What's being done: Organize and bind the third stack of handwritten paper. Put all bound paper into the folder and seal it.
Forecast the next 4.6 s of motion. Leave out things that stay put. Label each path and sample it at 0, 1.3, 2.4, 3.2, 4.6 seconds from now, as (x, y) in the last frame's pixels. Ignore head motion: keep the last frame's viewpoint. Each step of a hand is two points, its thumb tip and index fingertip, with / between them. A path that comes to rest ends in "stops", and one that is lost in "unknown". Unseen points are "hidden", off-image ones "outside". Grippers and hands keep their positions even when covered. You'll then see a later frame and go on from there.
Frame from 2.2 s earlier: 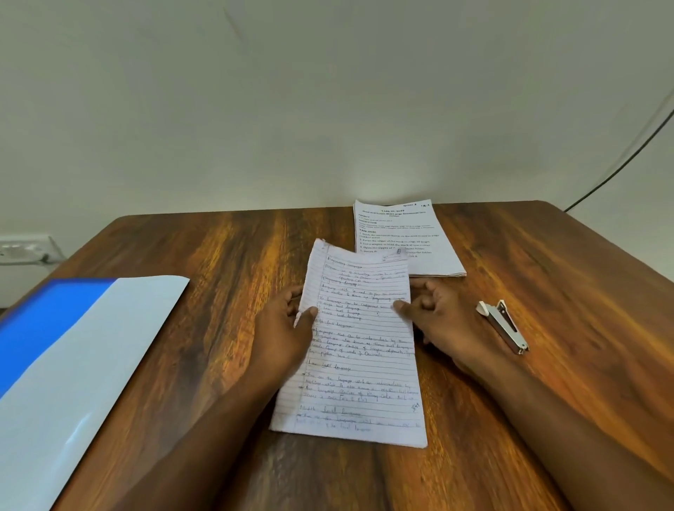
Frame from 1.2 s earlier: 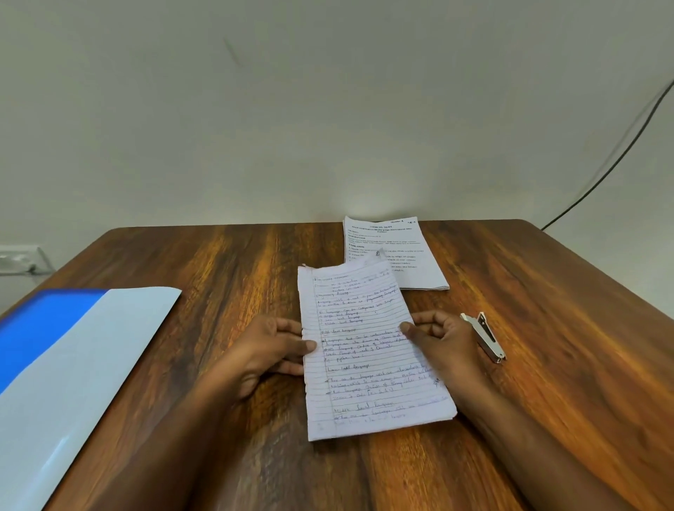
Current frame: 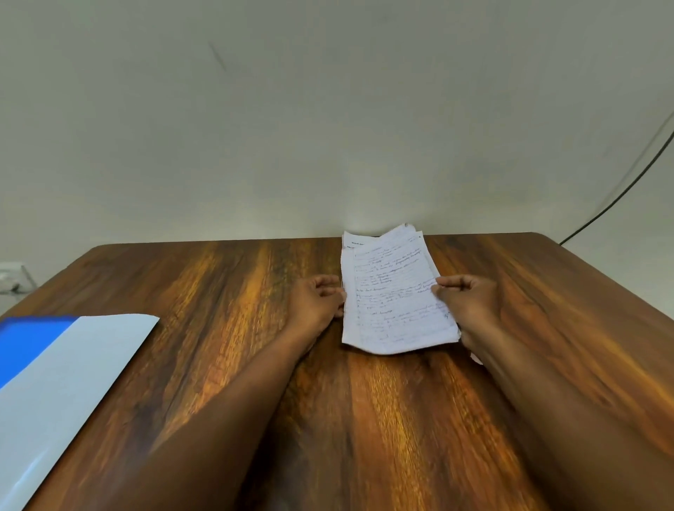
handwritten lined paper bundle: (394, 293) (417, 295) stops
blue plastic folder with white flap: (47, 385) (47, 385) outside (179, 399) (231, 377)
left hand: (344, 295)/(336, 281) (383, 315)/(372, 295) (154, 386)/(96, 376) (284, 369)/(255, 335) (397, 312)/(371, 287)
right hand: (432, 288)/(436, 285) (454, 300)/(468, 298) (237, 401)/(253, 378) (264, 404)/(286, 359) (431, 282)/(440, 270)

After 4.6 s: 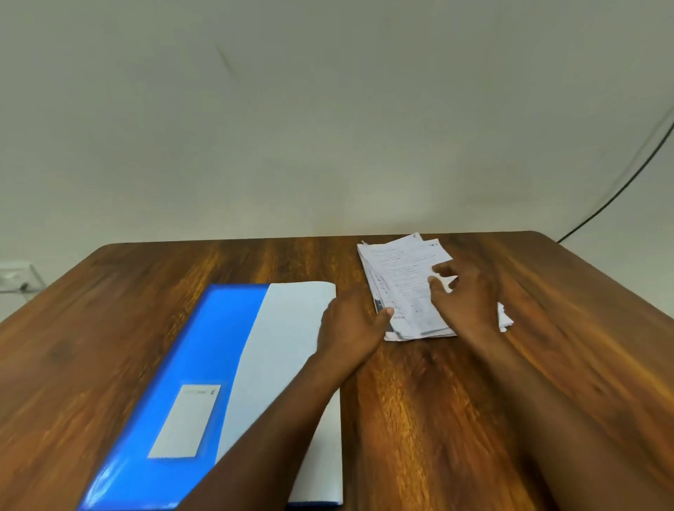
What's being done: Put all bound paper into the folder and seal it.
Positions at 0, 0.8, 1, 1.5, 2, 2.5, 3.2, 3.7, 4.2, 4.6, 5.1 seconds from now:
handwritten lined paper bundle: (411, 284) (424, 296) (424, 300) (411, 323) (412, 323) (408, 317) (411, 320) (430, 353) (448, 379) (443, 385) (447, 409)
stack of printed papers: (436, 253) (452, 278) (454, 281) (445, 299) (445, 300) (446, 300) (440, 285) (488, 349) (505, 362) (504, 360) (521, 382)
white and metal stapler: (502, 380) (502, 380) (502, 380) (502, 380) (522, 403) (558, 378) (558, 321) stops
left hand: (396, 307)/(371, 284) (395, 319)/(373, 293) (390, 329)/(372, 295) (366, 316)/(348, 307) (387, 336)/(363, 296) (384, 334)/(360, 297) (381, 304)/(360, 286) (373, 339)/(372, 314) (386, 306)/(378, 289) (367, 304)/(363, 286) (392, 314)/(402, 310)
right hand: (429, 279)/(436, 268) (459, 309)/(474, 299) (464, 312)/(475, 302) (460, 343)/(467, 329) (491, 410)/(487, 359) (535, 384)/(536, 360) (431, 296)/(450, 294) (459, 335)/(471, 322) (437, 317)/(463, 310) (442, 326)/(456, 316) (440, 325)/(439, 319)

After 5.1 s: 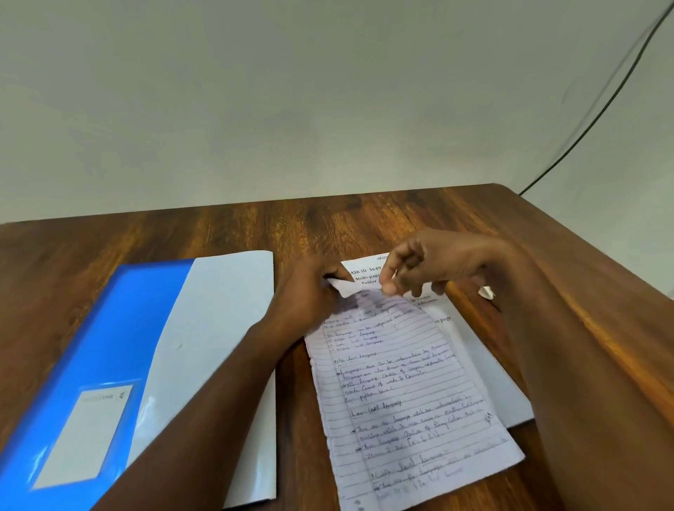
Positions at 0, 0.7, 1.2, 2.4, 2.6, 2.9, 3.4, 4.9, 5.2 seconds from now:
handwritten lined paper bundle: (398, 385) (396, 384) (399, 382) (389, 388) (390, 389) (387, 390) (393, 386) (354, 195) (350, 190)
stack of printed papers: (474, 353) (463, 337) (462, 344) (464, 350) (465, 351) (463, 346) (475, 361) (454, 148) (437, 147)
left hand: (341, 285)/(352, 280) (334, 281)/(351, 274) (340, 276)/(351, 266) (343, 284)/(347, 283) (343, 287)/(342, 280) (342, 285)/(351, 278) (339, 285)/(336, 255) (325, 195)/(299, 167) (324, 199)/(293, 172)
right hand: (388, 296)/(390, 289) (406, 260)/(407, 256) (407, 257)/(407, 253) (405, 262)/(408, 252) (400, 275)/(405, 252) (400, 271)/(390, 252) (393, 301)/(372, 272) (398, 166)/(406, 157) (378, 178)/(389, 169)

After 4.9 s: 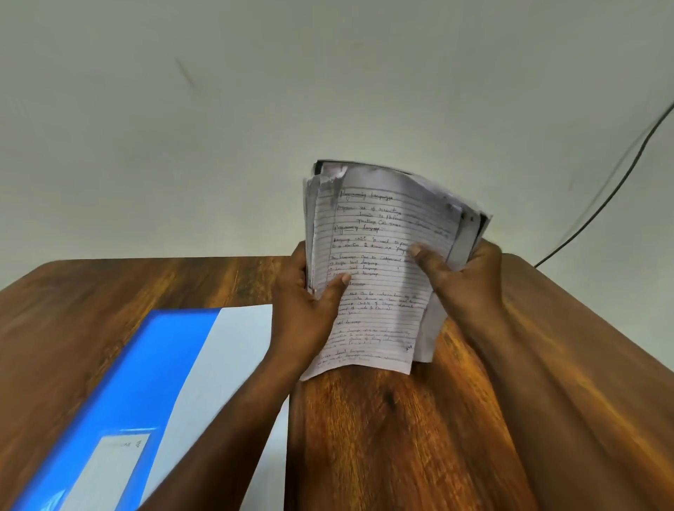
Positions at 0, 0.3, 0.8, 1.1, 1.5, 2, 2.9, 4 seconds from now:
handwritten lined paper bundle: (374, 269) (370, 264) (374, 256) (372, 262) (369, 252) (360, 265) (371, 250) (380, 287)
stack of printed papers: (463, 240) (450, 237) (440, 236) (430, 240) (432, 232) (430, 240) (406, 190) (388, 232)
left hand: (348, 267)/(327, 241) (347, 270)/(322, 245) (345, 279)/(328, 250) (341, 286)/(324, 257) (341, 279)/(326, 257) (343, 296)/(329, 277) (310, 264)/(302, 250) (331, 303)/(312, 286)
right hand: (415, 245)/(421, 239) (396, 254)/(406, 248) (393, 261)/(401, 249) (389, 269)/(396, 257) (387, 271)/(397, 263) (382, 286)/(391, 273) (419, 265)/(426, 244) (423, 291)/(430, 268)

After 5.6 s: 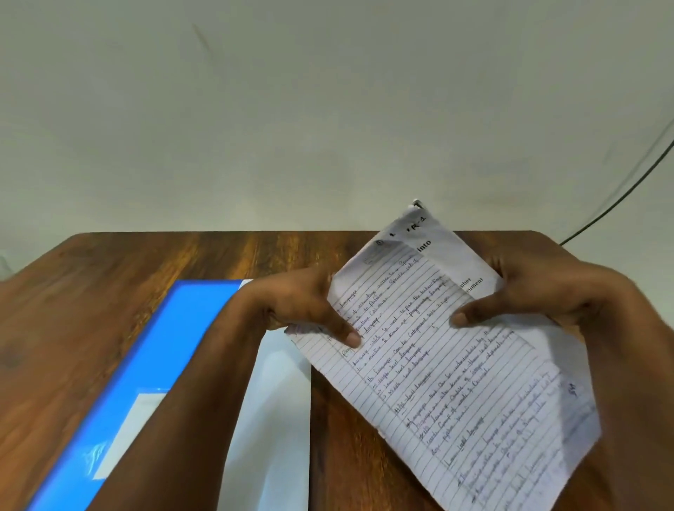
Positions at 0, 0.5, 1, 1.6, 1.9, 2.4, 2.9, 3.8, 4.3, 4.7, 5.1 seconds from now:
handwritten lined paper bundle: (437, 374) (433, 351) (414, 329) (411, 327) (434, 315) (512, 266) (444, 300) (418, 343) (400, 351) (384, 351) (372, 351)
stack of printed papers: (463, 269) (470, 257) (487, 327) (486, 329) (513, 327) (601, 303) (523, 320) (490, 354) (478, 358) (460, 364) (433, 368)
blue plastic folder with white flap: (200, 385) (200, 385) (209, 384) (233, 391) (231, 396) (270, 386) (278, 387) (261, 393) (268, 383) (274, 384) (276, 382)
left hand: (349, 342)/(360, 315) (328, 309)/(320, 289) (288, 332)/(250, 303) (287, 332)/(244, 290) (344, 273)/(306, 238) (395, 389)/(388, 331) (363, 384)/(354, 330) (306, 317)/(305, 289) (311, 306)/(301, 275) (325, 310)/(315, 277) (333, 313)/(324, 283)
right hand: (451, 322)/(429, 269) (461, 307)/(432, 278) (436, 308)/(424, 288) (422, 304)/(419, 283) (460, 288)/(456, 265) (568, 249)/(567, 246) (473, 279)/(461, 261) (429, 322)/(433, 311) (415, 323)/(424, 310) (398, 326)/(407, 312) (385, 325)/(384, 313)

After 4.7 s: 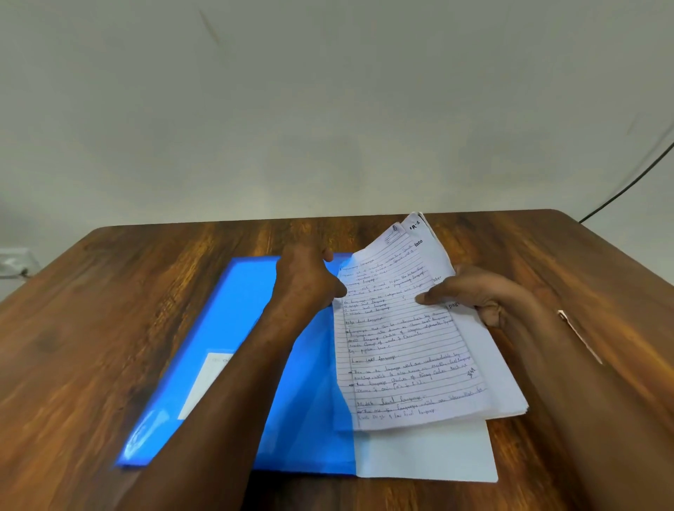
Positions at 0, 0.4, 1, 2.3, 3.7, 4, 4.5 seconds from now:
handwritten lined paper bundle: (400, 332) (388, 333) (380, 354) (307, 348) (331, 372) stops
stack of printed papers: (476, 342) (448, 348) (411, 364) (372, 350) (387, 380) stops
blue plastic folder with white flap: (295, 363) (297, 361) (312, 363) (332, 361) (356, 363) stops
left hand: (340, 293)/(330, 261) (348, 296)/(338, 266) (364, 296)/(354, 270) (266, 302)/(240, 293) (395, 345)/(382, 290) (398, 364)/(377, 287) (355, 355)/(358, 286)
right hand: (413, 307)/(422, 294) (400, 307)/(399, 295) (364, 315)/(371, 301) (380, 319)/(382, 316) (456, 314)/(485, 301) (455, 317)/(483, 306) (450, 326)/(482, 306)

